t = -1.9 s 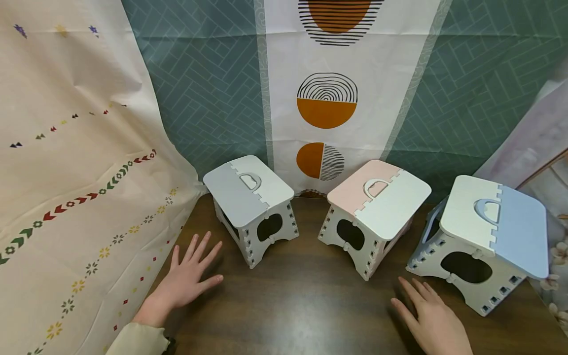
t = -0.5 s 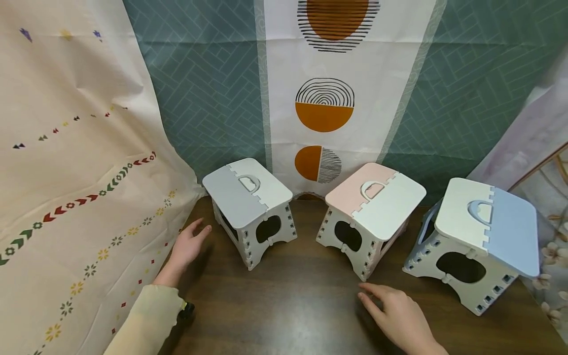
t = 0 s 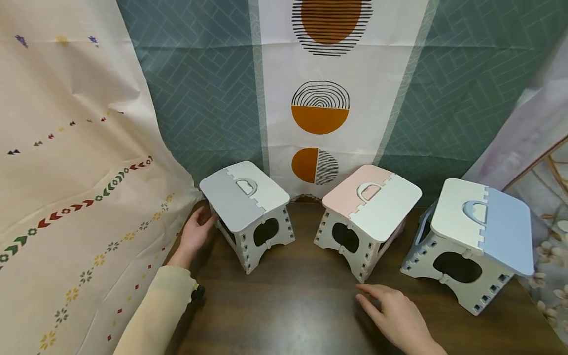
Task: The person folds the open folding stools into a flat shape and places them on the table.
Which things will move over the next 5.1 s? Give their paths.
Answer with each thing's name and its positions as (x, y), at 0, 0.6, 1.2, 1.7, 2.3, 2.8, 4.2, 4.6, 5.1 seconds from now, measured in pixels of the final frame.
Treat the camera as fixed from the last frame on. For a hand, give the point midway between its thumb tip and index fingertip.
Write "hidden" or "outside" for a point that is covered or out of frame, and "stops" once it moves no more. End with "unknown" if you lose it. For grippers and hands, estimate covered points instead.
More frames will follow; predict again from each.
grey and white folding stool: (247, 210) (247, 210) (245, 211) (243, 213) (242, 218) (242, 221) (240, 231) (242, 233) (246, 236)
left hand: (206, 211) (210, 206) (211, 209) (210, 214) (207, 223) (206, 230) (207, 254) (212, 264) (215, 272)
right hand: (353, 295) (351, 295) (347, 293) (342, 292) (335, 290) (332, 288) (312, 281) (309, 278) (308, 275)

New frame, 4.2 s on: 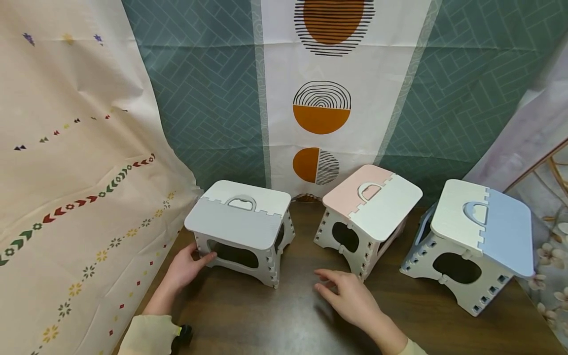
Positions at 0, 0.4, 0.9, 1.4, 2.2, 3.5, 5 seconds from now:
grey and white folding stool: (240, 229) (243, 232) (247, 235) (252, 237) stops
left hand: (208, 251) (213, 262) (215, 269) (220, 274) (222, 276) stops
right hand: (311, 280) (309, 276) (308, 274) (304, 271) (290, 270) (287, 275) (288, 277)

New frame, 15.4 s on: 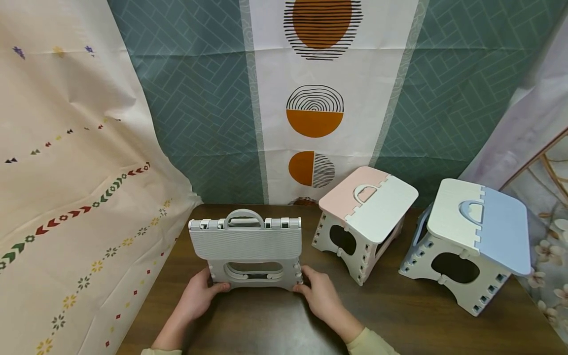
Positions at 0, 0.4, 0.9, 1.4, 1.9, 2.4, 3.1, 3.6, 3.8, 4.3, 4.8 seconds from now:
grey and white folding stool: (248, 251) (249, 246) (256, 244) (261, 249) (262, 257) (262, 257) (253, 253) (239, 245) (234, 242) (231, 238) (231, 238)
left hand: (224, 278) (221, 273) (223, 276) (228, 282) (229, 291) (227, 289) (217, 285) (202, 277) (196, 272) (191, 267) (191, 267)
right hand: (290, 281) (291, 277) (289, 278) (287, 289) (287, 296) (289, 297) (280, 287) (264, 275) (258, 270) (253, 267) (253, 267)

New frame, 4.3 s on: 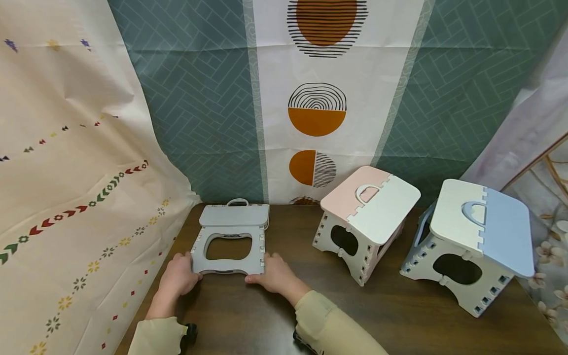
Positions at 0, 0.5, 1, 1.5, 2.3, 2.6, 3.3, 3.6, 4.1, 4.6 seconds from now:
pink and white folding stool: (366, 220) (366, 220) (366, 220) (366, 220) (366, 220) (366, 220) (366, 221) (364, 222) (357, 228) (347, 232)
left hand: (190, 267) (190, 267) (191, 265) (217, 254) (319, 264) (344, 259) (365, 256) (362, 259) (346, 263) (326, 265)
right hand: (253, 267) (253, 267) (259, 270) (290, 286) (358, 298) (374, 293) (384, 293) (386, 293) (388, 285) (394, 270)

